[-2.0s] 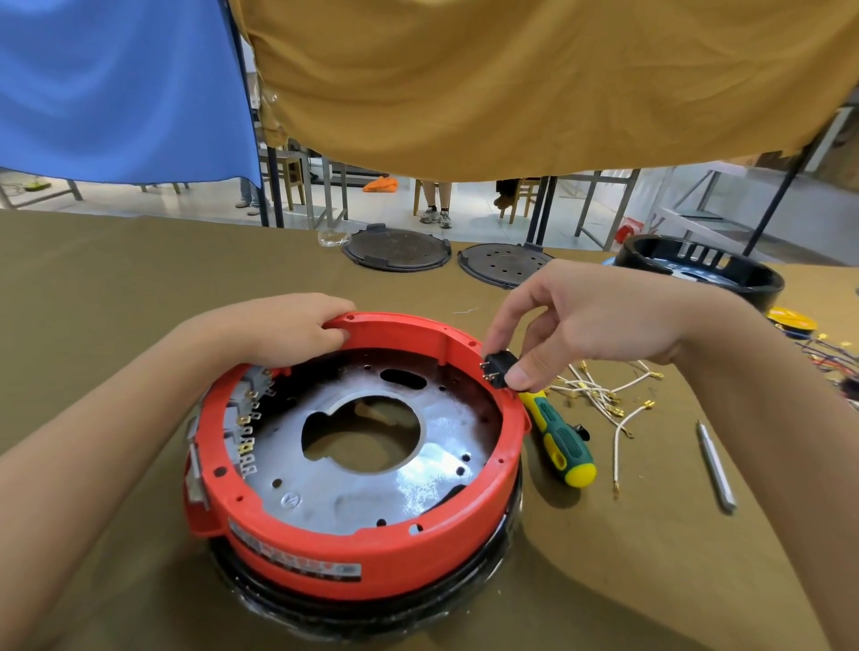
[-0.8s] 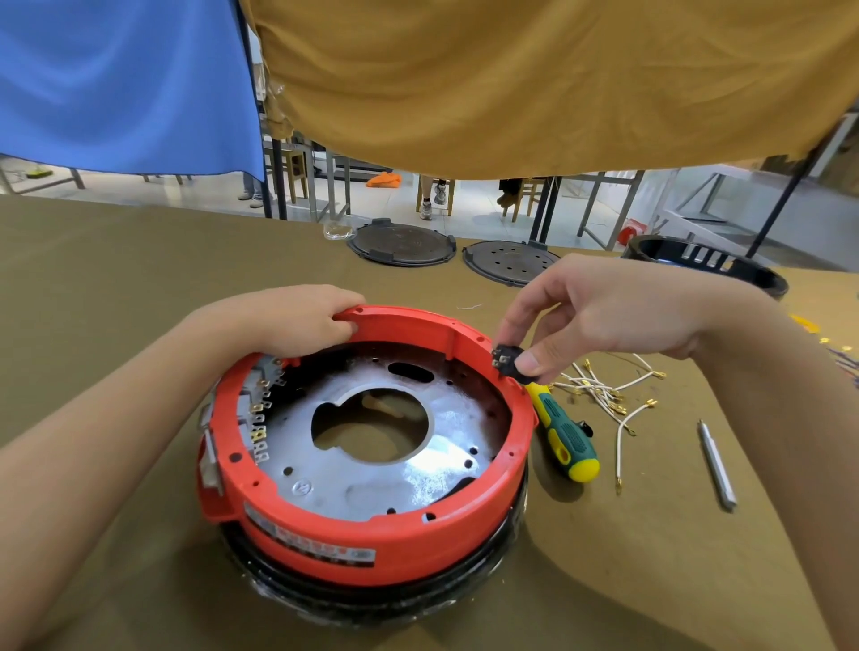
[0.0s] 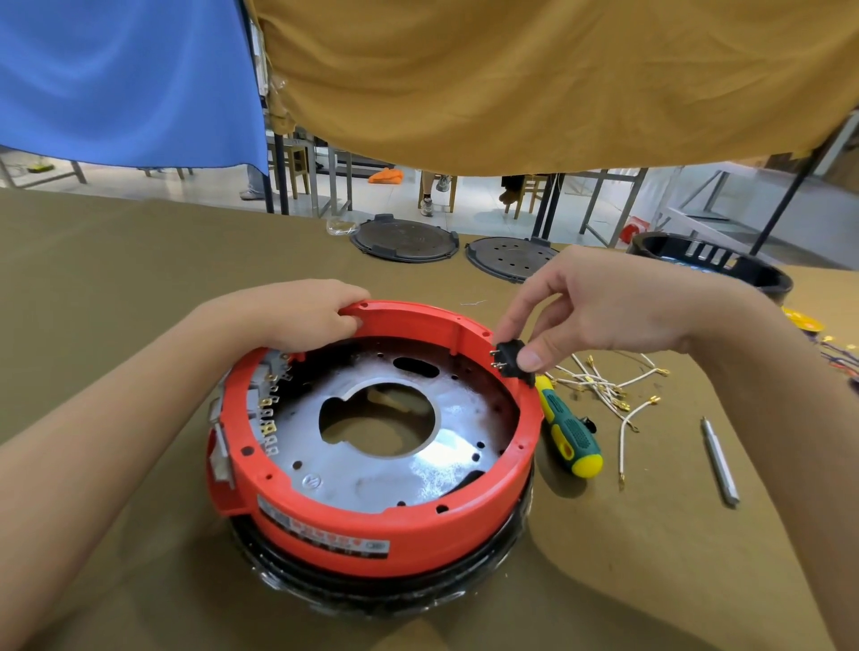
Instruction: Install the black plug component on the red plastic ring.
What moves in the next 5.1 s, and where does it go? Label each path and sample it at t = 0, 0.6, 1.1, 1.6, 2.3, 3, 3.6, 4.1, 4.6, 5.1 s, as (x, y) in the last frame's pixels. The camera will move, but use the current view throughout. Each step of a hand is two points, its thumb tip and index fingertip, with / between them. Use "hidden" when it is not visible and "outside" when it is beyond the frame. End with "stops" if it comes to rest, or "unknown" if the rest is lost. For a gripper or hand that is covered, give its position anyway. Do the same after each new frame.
red plastic ring on round metal base: (377, 435) (375, 435) (406, 467) (410, 472) (429, 478) (429, 478) (428, 478) stops
black plug component: (511, 360) (509, 361) (473, 333) (476, 320) (465, 327) (466, 324) (471, 320) (478, 292) (464, 317) (461, 325)
left hand: (361, 319)/(358, 333) (360, 320)/(358, 332) (317, 372)/(334, 369) (393, 325)/(372, 339) (385, 340)/(386, 354) (384, 337)/(381, 352) (414, 340)/(400, 347) (415, 337)/(426, 336) stops
right hand: (513, 365)/(495, 343) (507, 356)/(495, 351) (470, 340)/(463, 322) (475, 310)/(452, 313) (455, 304)/(450, 320) (457, 305)/(451, 317) (468, 308)/(457, 317) (480, 281)/(462, 288) (457, 296)/(455, 312) (452, 298)/(452, 317)

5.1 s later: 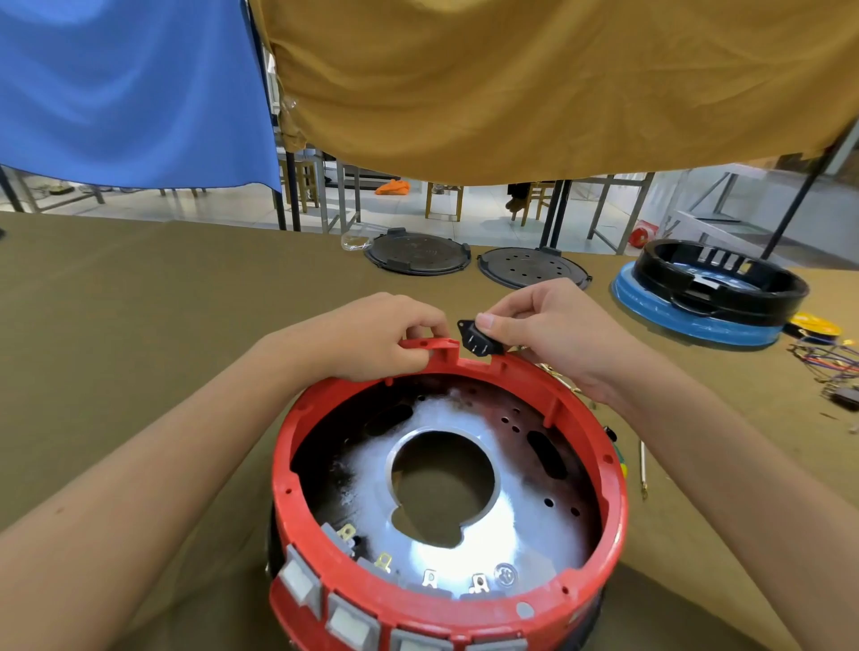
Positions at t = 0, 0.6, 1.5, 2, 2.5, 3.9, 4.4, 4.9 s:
black plug component: (481, 340) (479, 348) (479, 356) (477, 359) (477, 361) stops
left hand: (431, 353)/(449, 356) (430, 355)/(450, 356) (450, 355)/(459, 341) (451, 356)/(463, 347) (450, 355)/(482, 350) (503, 364)/(495, 360) (499, 370)/(491, 357) (489, 350)/(473, 358)
right hand: (471, 313)/(472, 332) (465, 319)/(465, 337) (463, 329)/(475, 348) (462, 338)/(479, 351) (483, 350)/(485, 359) (501, 354)/(501, 359) (502, 356)/(503, 357) (495, 352)/(500, 362)

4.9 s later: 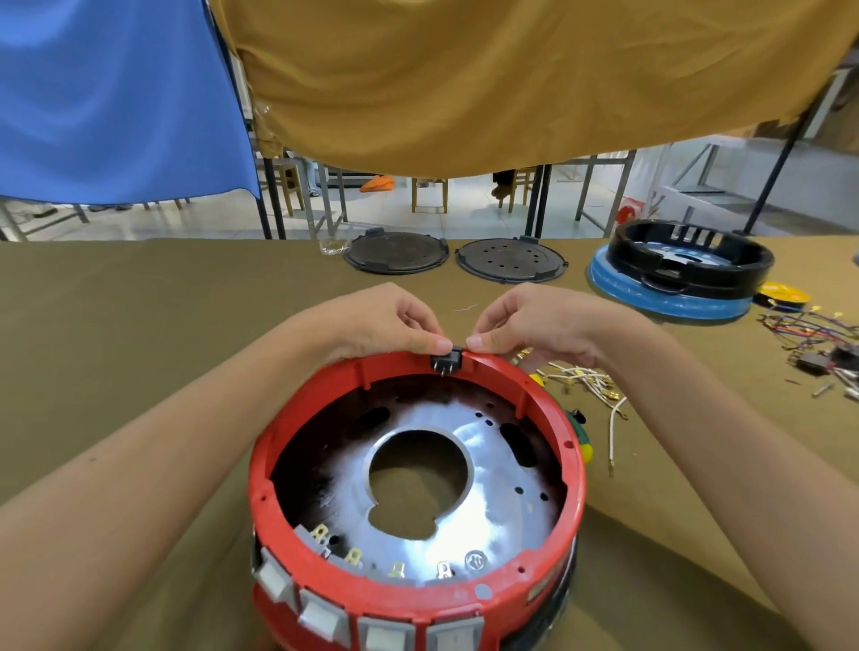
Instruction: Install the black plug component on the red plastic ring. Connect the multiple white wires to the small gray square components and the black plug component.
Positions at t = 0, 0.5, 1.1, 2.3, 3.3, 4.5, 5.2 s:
red plastic ring on round metal base: (417, 489) (422, 490) (412, 474) (390, 406) (394, 409) (401, 409) (395, 415)
black plug component: (447, 361) (439, 359) (463, 355) (502, 359) stops
white wire harness with brass terminals: (584, 377) (584, 377) (584, 377) (584, 377) (586, 361) (505, 257) (386, 339)
left hand: (457, 346)/(443, 355) (355, 357)/(369, 358) (320, 448)/(303, 413) (302, 364)/(314, 332) (306, 365)/(321, 334) (310, 359)/(317, 323) (346, 316)/(340, 314)
right hand: (464, 347)/(470, 356) (422, 348)/(439, 358) (464, 366)/(458, 342) (568, 378)/(565, 353) (601, 362)/(584, 337) (544, 289)/(534, 275) (424, 355)/(422, 361)

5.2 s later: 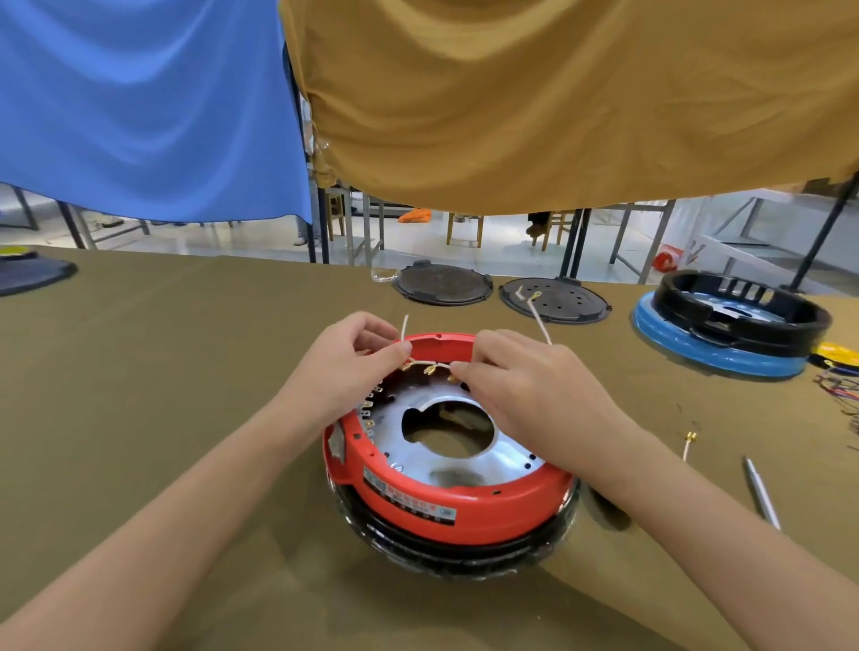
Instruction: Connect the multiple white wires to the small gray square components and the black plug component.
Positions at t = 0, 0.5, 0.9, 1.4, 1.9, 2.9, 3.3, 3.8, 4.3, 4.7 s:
white wire harness with brass terminals: (450, 368) (428, 381) (451, 386) (459, 373) (439, 447) (454, 450) (434, 472) (416, 443) (430, 442) (432, 445)
left hand: (411, 343)/(405, 341) (400, 347)/(405, 332) (380, 330)/(395, 312) (386, 321)/(396, 305) (392, 333)/(417, 316) (397, 336)/(414, 327) (405, 337)/(414, 343) (410, 343)/(419, 346) (414, 352)/(415, 352) (377, 331)/(391, 324)
right hand: (482, 386)/(482, 391) (464, 358)/(452, 349) (510, 305)/(513, 281) (501, 340)/(510, 298) (501, 339)/(491, 305) (508, 348)/(510, 348) (495, 373)/(490, 372) (518, 362)/(480, 379) (405, 385)/(410, 399) (408, 394)/(414, 396)

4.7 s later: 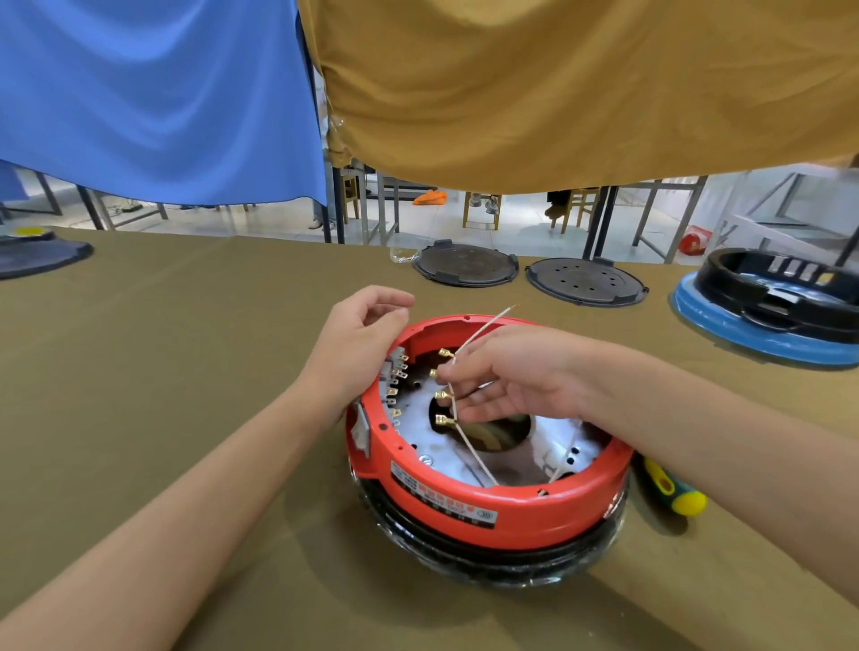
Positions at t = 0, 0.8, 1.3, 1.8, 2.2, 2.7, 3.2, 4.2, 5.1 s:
white wire harness with brass terminals: (463, 436) (445, 437) (456, 445) (438, 450) (439, 448) (448, 445) (427, 445) (463, 445) (465, 436)
left hand: (402, 313)/(417, 305) (400, 341)/(422, 323) stops
right hand: (437, 381)/(444, 383) (414, 361)/(415, 381) (421, 373)/(417, 375) (417, 376)/(420, 384) (410, 378)/(415, 389) (413, 375)/(421, 390) (422, 379)/(426, 385) (426, 400)/(436, 397) (411, 400)/(429, 396)

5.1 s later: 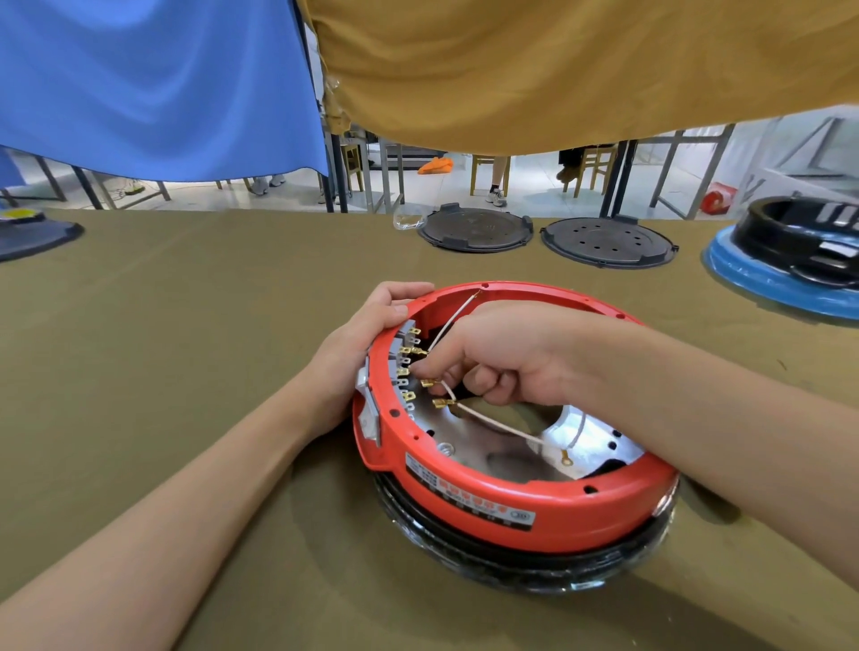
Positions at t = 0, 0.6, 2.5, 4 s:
white wire harness with brass terminals: (481, 416) (461, 433) stops
left hand: (407, 311)/(434, 296) (408, 313)/(435, 298) (410, 310)/(434, 299) (428, 325)/(439, 308)
right hand: (419, 378)/(439, 373) (427, 382)/(436, 373) (427, 374)/(425, 367) (439, 388)/(450, 392)

